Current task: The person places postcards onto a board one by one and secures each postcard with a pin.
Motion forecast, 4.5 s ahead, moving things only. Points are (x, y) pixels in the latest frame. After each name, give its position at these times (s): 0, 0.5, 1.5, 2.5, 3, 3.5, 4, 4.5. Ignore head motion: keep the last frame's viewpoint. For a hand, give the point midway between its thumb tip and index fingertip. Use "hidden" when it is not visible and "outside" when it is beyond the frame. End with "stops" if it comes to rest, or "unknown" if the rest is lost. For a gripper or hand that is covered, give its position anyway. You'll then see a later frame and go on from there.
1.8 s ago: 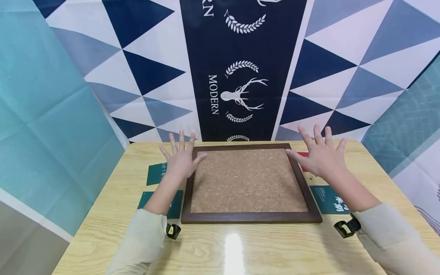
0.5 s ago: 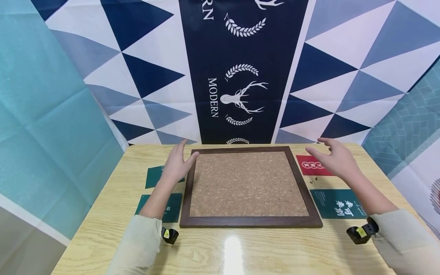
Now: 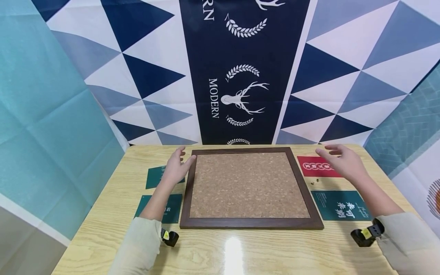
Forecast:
left hand: (197, 151) (198, 157) (198, 167) (200, 174) stops
right hand: (330, 149) (336, 153) (347, 163) (358, 174) (356, 176) (355, 176) (352, 176) (351, 178)

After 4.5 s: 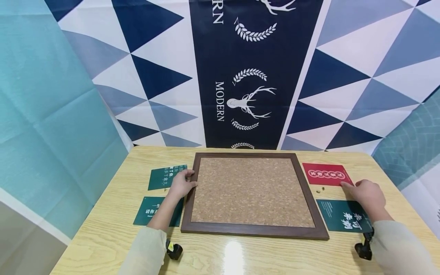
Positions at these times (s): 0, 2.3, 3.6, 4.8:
red postcard: (327, 174) (330, 174) (328, 164) (307, 159)
right hand: (358, 187) (359, 177) (355, 162) (337, 159)

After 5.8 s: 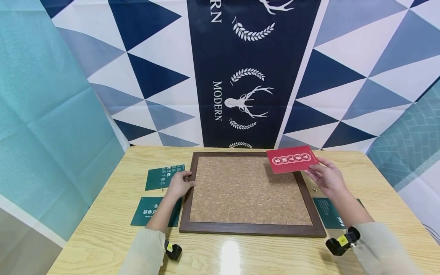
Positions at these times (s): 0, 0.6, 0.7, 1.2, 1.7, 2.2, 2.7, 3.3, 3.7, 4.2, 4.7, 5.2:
red postcard: (292, 160) (285, 159) (284, 159) (277, 159) (271, 160) (264, 161) (259, 160) (253, 160) (251, 161) (246, 161) (242, 161) (238, 162)
right hand: (321, 160) (313, 159) (312, 159) (306, 160) (298, 161) (291, 162) (286, 161) (280, 162) (276, 162) (271, 163) (267, 163) (263, 164)

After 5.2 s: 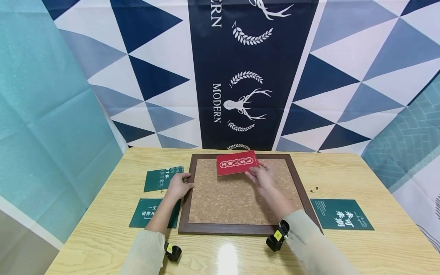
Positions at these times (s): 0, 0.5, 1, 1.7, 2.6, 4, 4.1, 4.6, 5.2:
red postcard: (237, 163) (233, 164) (230, 165) (228, 167) (223, 169) stops
right hand: (261, 165) (255, 166) (253, 167) (250, 168) (248, 172) stops

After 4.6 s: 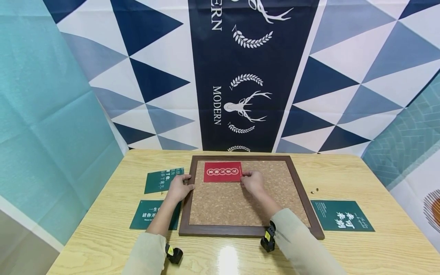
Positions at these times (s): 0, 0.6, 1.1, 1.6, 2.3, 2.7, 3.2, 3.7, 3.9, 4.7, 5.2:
right hand: (249, 177) (249, 175) (253, 173) (258, 171) (269, 169) (274, 168) (278, 168) (285, 168) (287, 168) (296, 169) (304, 170)

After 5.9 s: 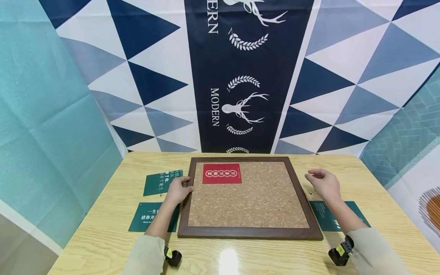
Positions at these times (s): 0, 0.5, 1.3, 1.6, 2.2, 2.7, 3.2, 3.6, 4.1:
right hand: (315, 173) (322, 177) (328, 183) (328, 186) (328, 188) (328, 190) stops

